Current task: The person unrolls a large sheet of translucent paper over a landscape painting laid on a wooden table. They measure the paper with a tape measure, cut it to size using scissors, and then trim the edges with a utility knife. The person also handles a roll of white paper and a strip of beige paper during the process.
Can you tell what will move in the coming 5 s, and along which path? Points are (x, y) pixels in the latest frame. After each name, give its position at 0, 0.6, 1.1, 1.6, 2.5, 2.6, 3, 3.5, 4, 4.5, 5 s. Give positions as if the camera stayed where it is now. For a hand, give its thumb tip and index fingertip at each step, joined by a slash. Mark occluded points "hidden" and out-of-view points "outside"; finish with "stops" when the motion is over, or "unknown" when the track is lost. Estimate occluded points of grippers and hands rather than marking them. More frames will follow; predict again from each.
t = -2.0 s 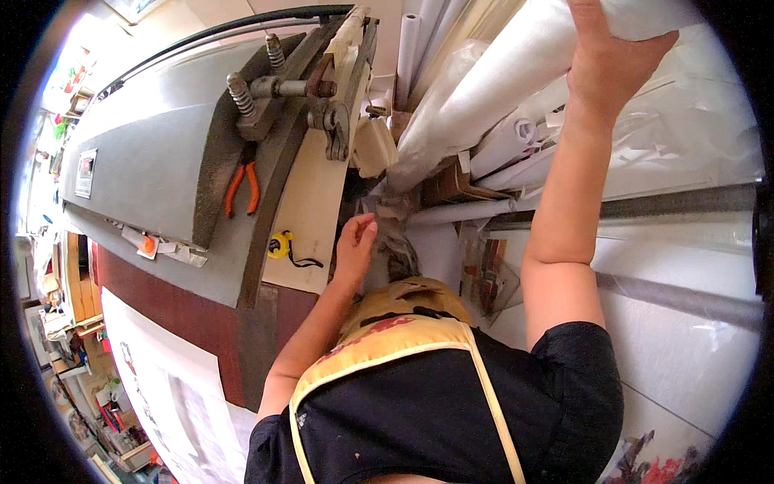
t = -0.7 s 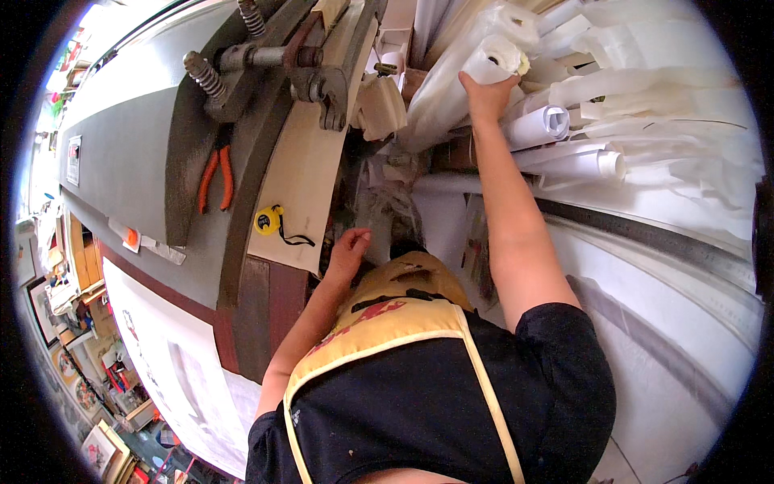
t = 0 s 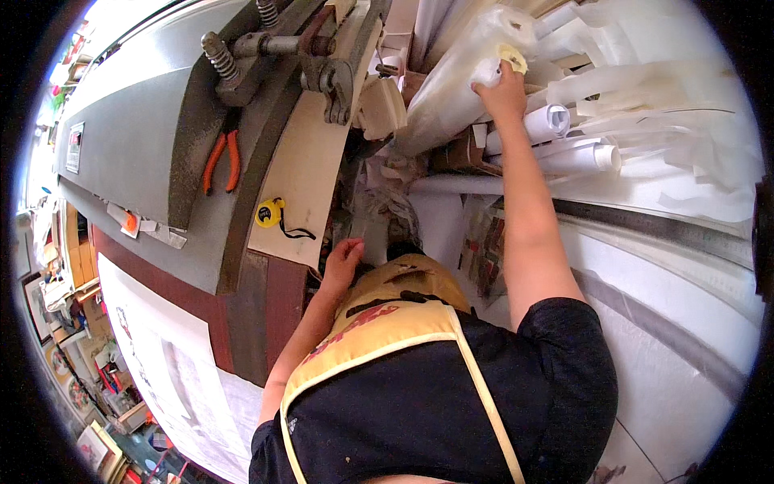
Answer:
white paper roll: (472, 94) (467, 92) (413, 180) hidden hidden hidden hidden hidden hidden hidden hidden
large translucent white sheet: (237, 414) (237, 414) (237, 414) outside outside (236, 483) (232, 476) outside outside outside outside
left hand: (359, 247)/(361, 244) (358, 258)/(355, 254) (333, 327)/(336, 311) (283, 415)/(285, 408) (280, 471)/(276, 463) (284, 471)/(281, 465) (294, 473)/(293, 470) (298, 480)/(297, 475) outside outside outside
right hand: (475, 85)/(500, 63) (490, 63)/(517, 63) (374, 213)/(379, 202) (262, 367)/(251, 355) (255, 367)/(250, 358) (264, 356)/(260, 347) (266, 365)/(266, 353) (262, 381)/(263, 375) (234, 400)/(230, 389) (255, 448)/(244, 433) (133, 384)/(135, 373)

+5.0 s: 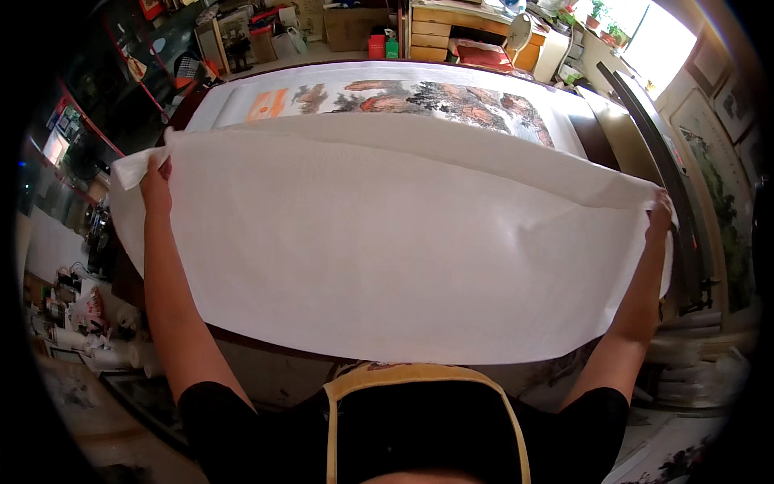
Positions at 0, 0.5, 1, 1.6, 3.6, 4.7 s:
large translucent white sheet: (393, 236) (400, 196) (408, 218) (365, 235) (425, 215) (353, 209)
left hand: (149, 158)/(158, 155) (202, 66)/(205, 73) (274, 112)/(262, 120) (222, 311)/(225, 313) (189, 226)/(192, 220) (225, 286)/(226, 287)
right hand: (656, 192)/(652, 195) (634, 135)/(629, 134) (567, 146)/(570, 149) (554, 318)/(550, 316) (620, 253)/(622, 254) (583, 289)/(585, 291)

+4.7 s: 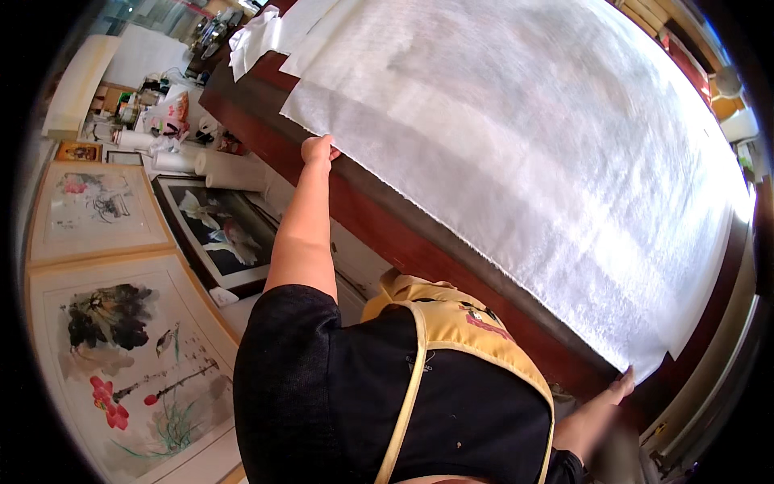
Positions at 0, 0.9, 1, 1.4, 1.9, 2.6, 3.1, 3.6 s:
large translucent white sheet: (514, 133) (537, 163) (536, 174) (582, 215) (573, 174) stops
left hand: (330, 137)/(331, 138) (340, 133)/(318, 137) (346, 137)/(324, 134) (549, 267)/(554, 249) (633, 439)/(631, 443) unknown
right hand: (630, 362)/(630, 365) (630, 366)/(628, 366) (634, 359)/(632, 358) (638, 370)/(645, 374) (631, 395)/(634, 394) (590, 448)/(592, 447) (619, 462)/(619, 462) outside

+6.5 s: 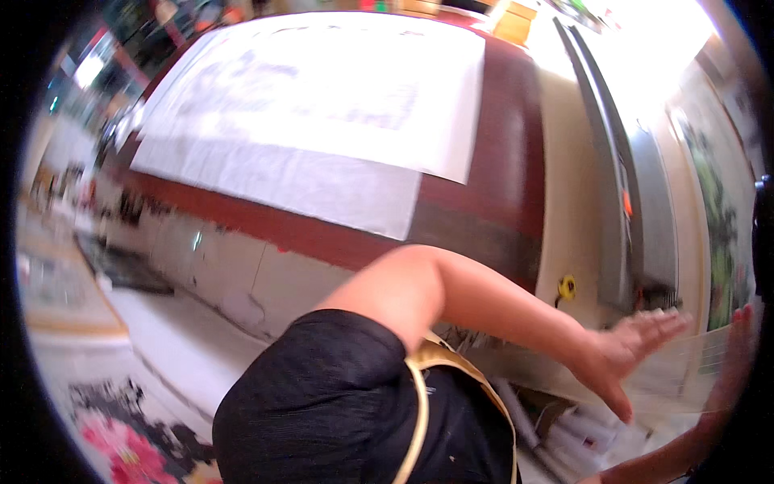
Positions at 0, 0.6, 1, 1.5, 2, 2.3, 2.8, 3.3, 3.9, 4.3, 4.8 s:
long translucent beige ruler strip: (677, 369) (463, 156) (250, 136) (212, 176) (207, 170) (208, 164) (223, 180) (234, 184) (305, 198) stops
left hand: (611, 423)/(680, 322) (310, 127)/(407, 45) (129, 122)/(155, 83) (150, 155)/(161, 140) (156, 154)/(169, 145) (160, 145)/(172, 136) (179, 168)/(190, 164) (199, 167)/(189, 165) (329, 228)/(340, 211) (357, 278)/(387, 268) (355, 278)/(381, 280)

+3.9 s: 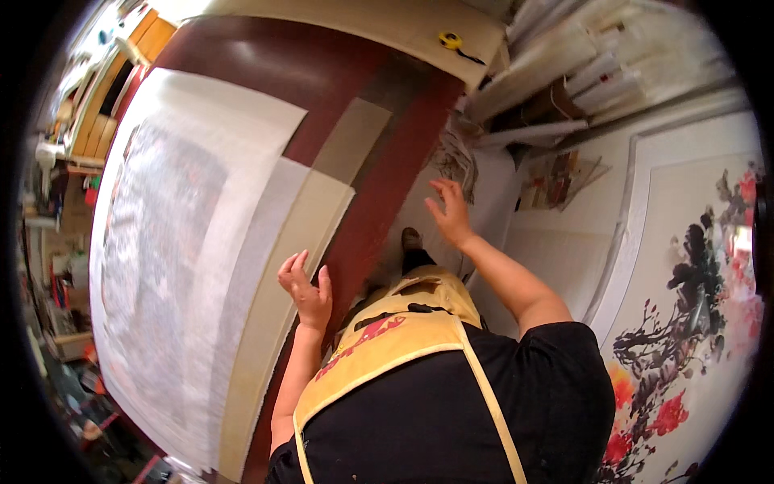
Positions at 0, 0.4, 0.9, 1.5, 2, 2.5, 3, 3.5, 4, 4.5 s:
long translucent beige ruler strip: (276, 296) (276, 296) (276, 296) (276, 296) (276, 296) (275, 314) (273, 309) (277, 304) (270, 342) (270, 342)
yellow and black utility knife: hidden hidden hidden hidden (521, 187) (444, 237) (418, 247) (411, 251) (359, 272) (274, 417)
left hand: (321, 268)/(304, 252) (380, 245)/(376, 210) (380, 247)/(388, 218) (389, 244)/(388, 215) (323, 284)/(305, 266) (280, 345)/(241, 327) (275, 346)/(237, 327) (275, 346)/(238, 325) (295, 359)/(258, 343) (323, 453)/(303, 451)
right hand: (424, 201)/(430, 183) (445, 180)/(443, 172) (430, 147)/(430, 139) (445, 149)/(442, 138) (519, 184)/(520, 180) (441, 251)/(450, 227) (422, 252)/(417, 242) (411, 260)/(411, 245) (364, 270)/(344, 250) (269, 418)/(265, 411)

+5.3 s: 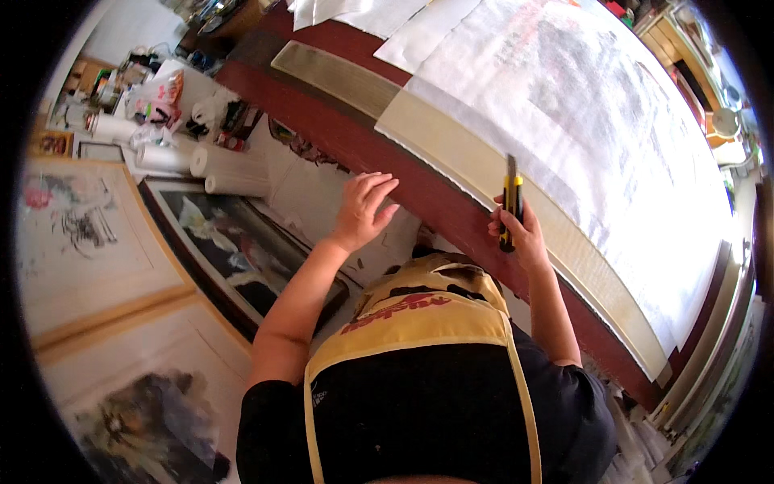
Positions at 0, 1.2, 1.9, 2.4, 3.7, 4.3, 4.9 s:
long translucent beige ruler strip: (514, 194) (529, 195) (458, 143) (466, 154) (504, 181) (489, 172) (491, 172)
yellow and black utility knife: (510, 206) (470, 152) (420, 236) (414, 226) (500, 212) (429, 165) (364, 150)
left hand: (395, 206)/(396, 183) (360, 114)/(392, 81) (360, 113)/(391, 79) (375, 113)/(409, 85) (413, 117)/(472, 159) stops
right hand: (502, 211)/(498, 200) (444, 154)/(486, 159) (424, 229)/(432, 232) (412, 214)/(427, 219) (505, 208)/(487, 202) (430, 155)/(432, 176) (364, 140)/(364, 152)

